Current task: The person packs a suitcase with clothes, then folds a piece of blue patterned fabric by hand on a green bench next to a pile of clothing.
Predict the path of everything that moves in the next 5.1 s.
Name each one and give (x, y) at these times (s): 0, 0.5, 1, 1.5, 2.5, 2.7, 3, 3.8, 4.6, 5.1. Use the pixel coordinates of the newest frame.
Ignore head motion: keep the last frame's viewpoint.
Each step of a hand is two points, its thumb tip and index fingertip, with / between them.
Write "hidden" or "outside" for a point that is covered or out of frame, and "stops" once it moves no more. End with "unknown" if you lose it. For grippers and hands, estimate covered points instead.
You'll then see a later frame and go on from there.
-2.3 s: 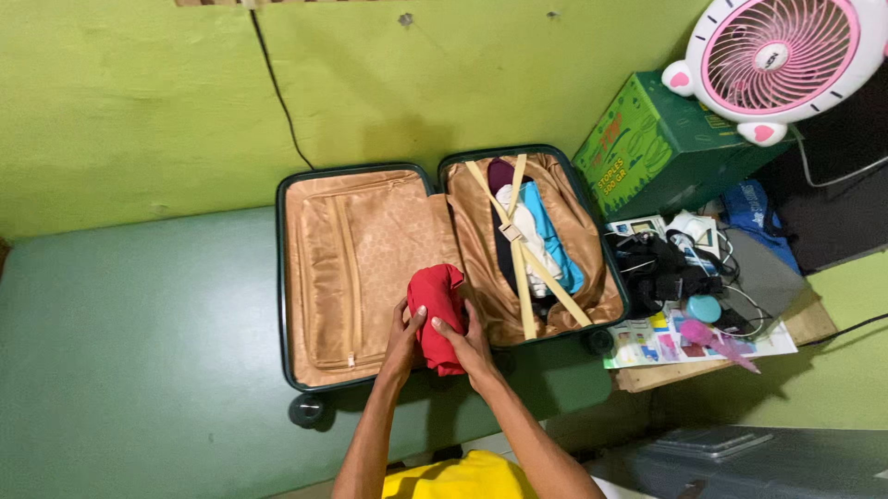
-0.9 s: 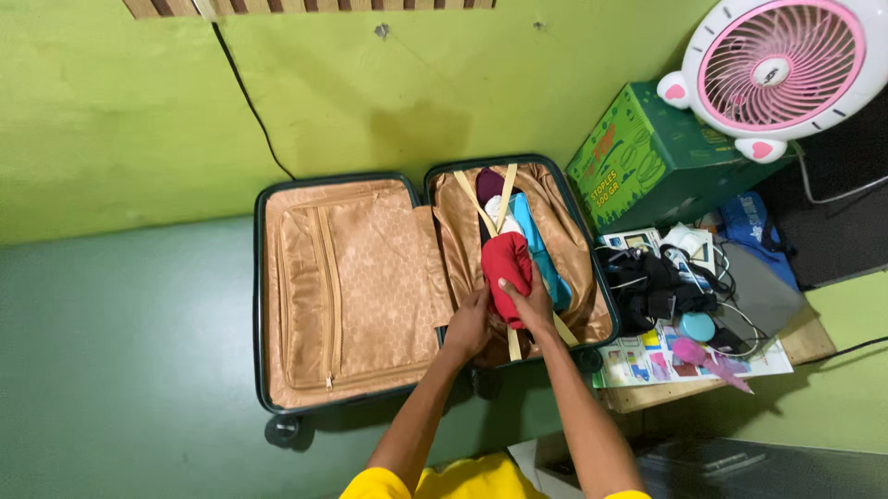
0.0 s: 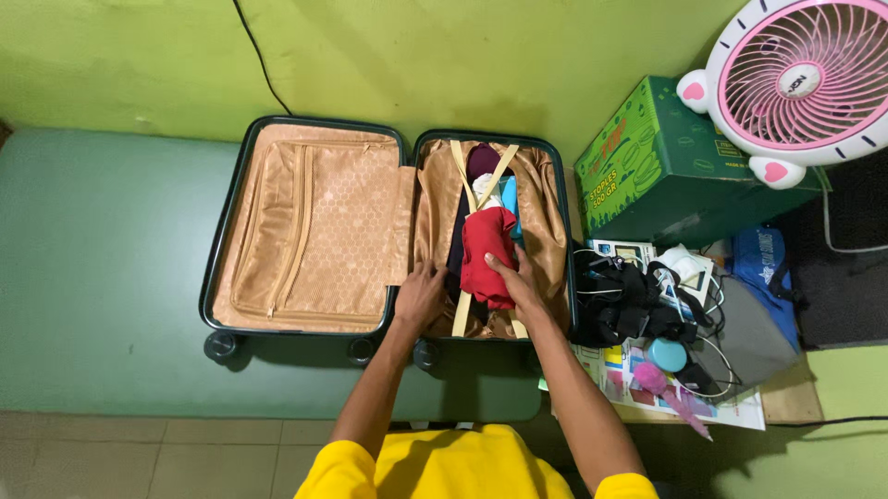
rolled red garment: (487, 255) (496, 258) (498, 259) (497, 262) (485, 260) (480, 257) (469, 258) (476, 253) (488, 254) (483, 262)
left hand: (442, 296)/(442, 271) (433, 288)/(435, 264) (429, 309)/(439, 300) (436, 315)/(431, 304) (425, 309)/(399, 265) (425, 299)/(401, 259) (426, 308)/(402, 262) (425, 296)/(431, 285) (426, 287)/(436, 269) (430, 285)/(424, 281)
right hand: (489, 258)/(513, 244) (495, 261)/(522, 245) (497, 261)/(523, 244) (493, 264)/(523, 245) (480, 273)/(509, 241) (476, 278)/(505, 238) (471, 287)/(489, 235) (478, 279)/(495, 229) (489, 281)/(512, 232) (492, 289)/(502, 240)

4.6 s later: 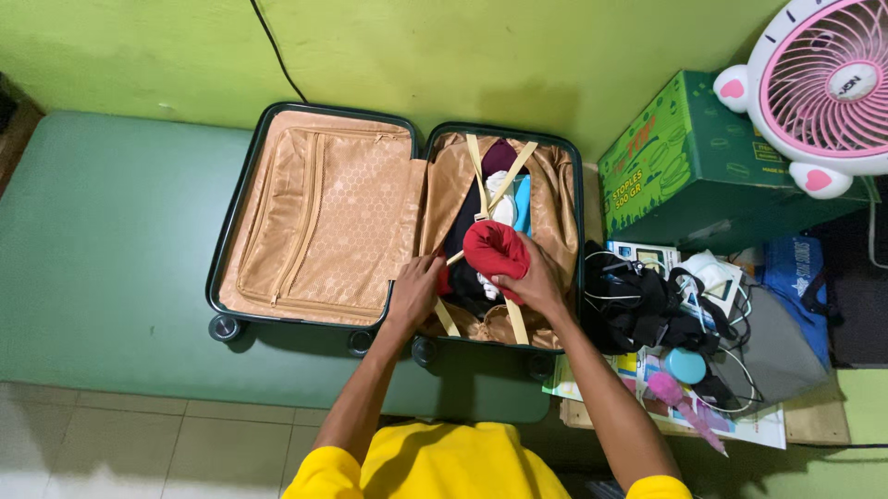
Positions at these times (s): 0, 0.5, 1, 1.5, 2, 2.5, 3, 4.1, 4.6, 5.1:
rolled red garment: (495, 252) (489, 261) (473, 280) (473, 289) (463, 302) (457, 301) (460, 302) (463, 302) (472, 301) (477, 305)
left hand: (430, 283)/(441, 265) (433, 281)/(428, 277) (423, 289)/(426, 273) (433, 290)/(434, 272) (431, 288)/(429, 288) (432, 280)/(430, 283) (437, 288)/(434, 286) (449, 297)/(444, 287) (463, 320)/(459, 285) (457, 323)/(461, 285)
right hand: (494, 280)/(522, 231) (496, 289)/(510, 239) (497, 312)/(482, 271) (486, 317)/(474, 273) (469, 329)/(457, 284) (460, 315)/(456, 270) (456, 321)/(461, 270) (463, 313)/(464, 282) (471, 318)/(469, 286) (499, 328)/(488, 276)

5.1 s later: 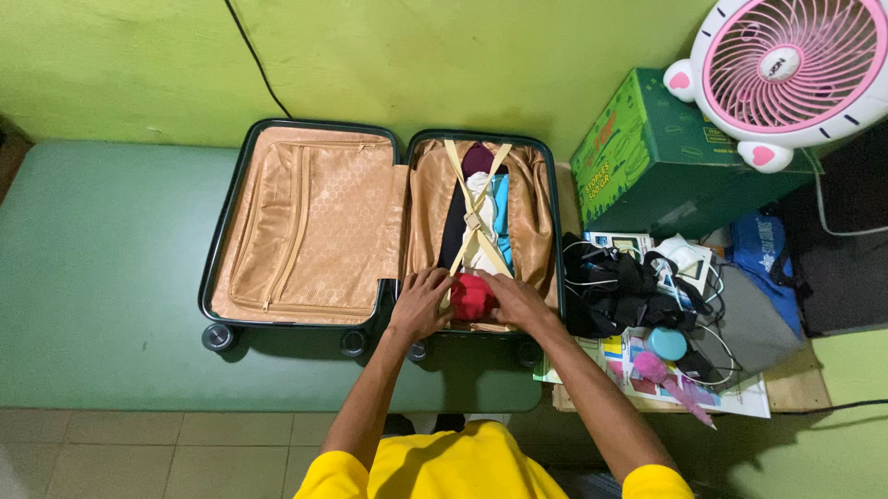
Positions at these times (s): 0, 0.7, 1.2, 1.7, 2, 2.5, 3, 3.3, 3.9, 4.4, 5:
left hand: (452, 315)/(454, 278) (456, 305)/(470, 270) (467, 312)/(466, 286) (478, 304)/(490, 279) (467, 307)/(475, 286) (469, 306)/(470, 288) (477, 307)/(472, 298) (475, 303)/(479, 291) (460, 300)/(468, 261) (446, 276)/(445, 273) (421, 272)/(420, 273)
right hand: (493, 317)/(479, 268) (508, 311)/(498, 298) (506, 309)/(516, 308) (504, 302)/(524, 305) (507, 303)/(524, 308) (509, 309)/(525, 308) (516, 308)/(527, 310) (516, 295)/(527, 296) (506, 291)/(508, 271) (508, 298)/(493, 279) (512, 295)/(506, 289)

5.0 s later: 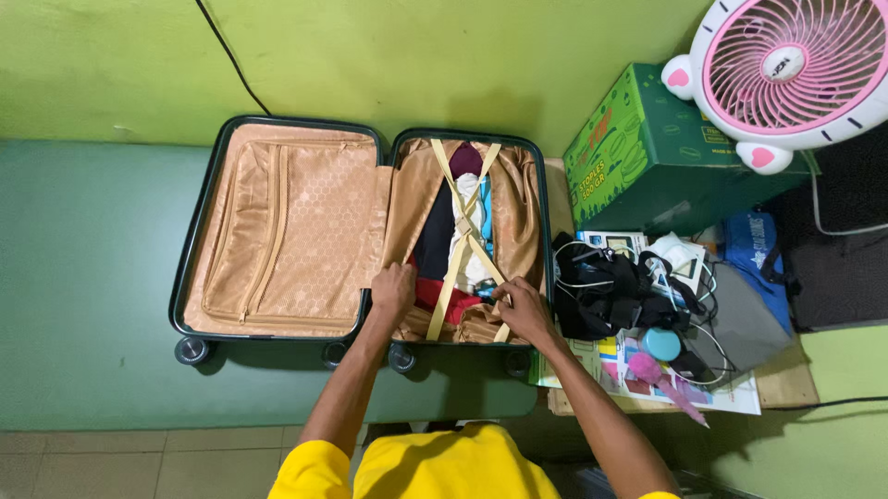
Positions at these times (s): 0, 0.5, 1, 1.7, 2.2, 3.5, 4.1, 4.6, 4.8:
rolled red garment: (447, 299) (447, 299) (448, 302) (446, 300) (454, 304) (445, 307) (431, 296) (421, 290) (421, 290)
left hand: (408, 278)/(406, 279) (414, 282)/(413, 284) (447, 289)/(434, 269) (462, 301)/(444, 279) (464, 292)/(445, 269) (466, 271)/(446, 271) (475, 286)/(446, 264) (474, 292)/(509, 264) (487, 287)/(510, 263)
right hand: (503, 303)/(497, 297) (503, 297)/(498, 289) (495, 305)/(471, 268) (494, 299)/(481, 272) (484, 311)/(480, 277) (491, 280)/(490, 258) (532, 302)/(526, 278) (527, 294)/(533, 255) (529, 295)/(536, 260)

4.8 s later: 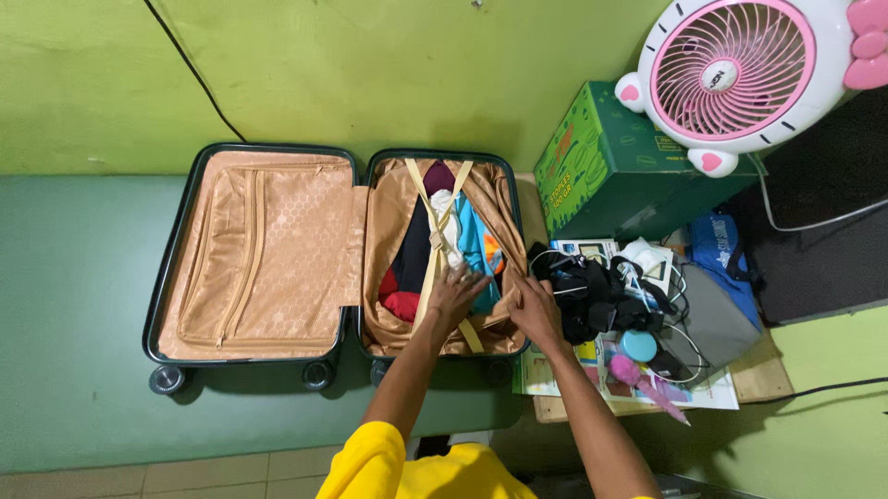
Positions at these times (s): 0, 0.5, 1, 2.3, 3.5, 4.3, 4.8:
rolled red garment: (405, 305) (405, 305) (405, 305) (426, 317) (418, 312) stops
left hand: (470, 301)/(491, 275) (474, 296)/(477, 286) (473, 289)/(479, 275) (455, 298)/(453, 267) (404, 303)/(393, 270) (311, 318)/(305, 294) (282, 313)/(272, 288)
right hand: (510, 305)/(515, 270) (516, 302)/(517, 267) (509, 302)/(514, 271) (507, 299)/(516, 272) (438, 300)/(457, 271) (322, 306)/(338, 273) (339, 311)/(338, 276)

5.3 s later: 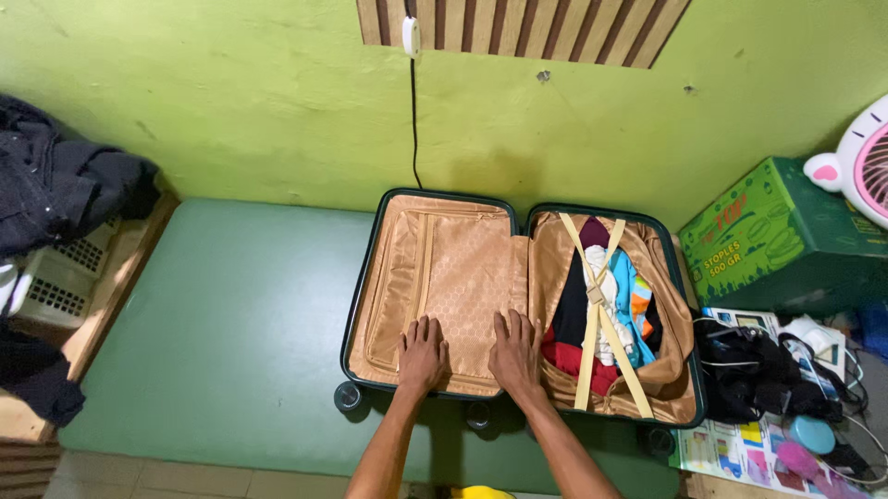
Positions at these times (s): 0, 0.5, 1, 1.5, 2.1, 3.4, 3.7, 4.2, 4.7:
left hand: (444, 342)/(432, 319) (437, 339)/(426, 312) (383, 328)/(372, 301) (339, 325)/(338, 311) (261, 324)/(261, 306) (148, 292)/(148, 276) (112, 270)/(110, 253) (4, 236)/outside outside
right hand: (498, 346)/(501, 313) (493, 345)/(492, 316) (457, 339)/(464, 315) (349, 307)/(355, 284) (338, 313)/(343, 287) (305, 306)/(312, 276) (246, 285)/(251, 256) (79, 242)/(77, 208) outside

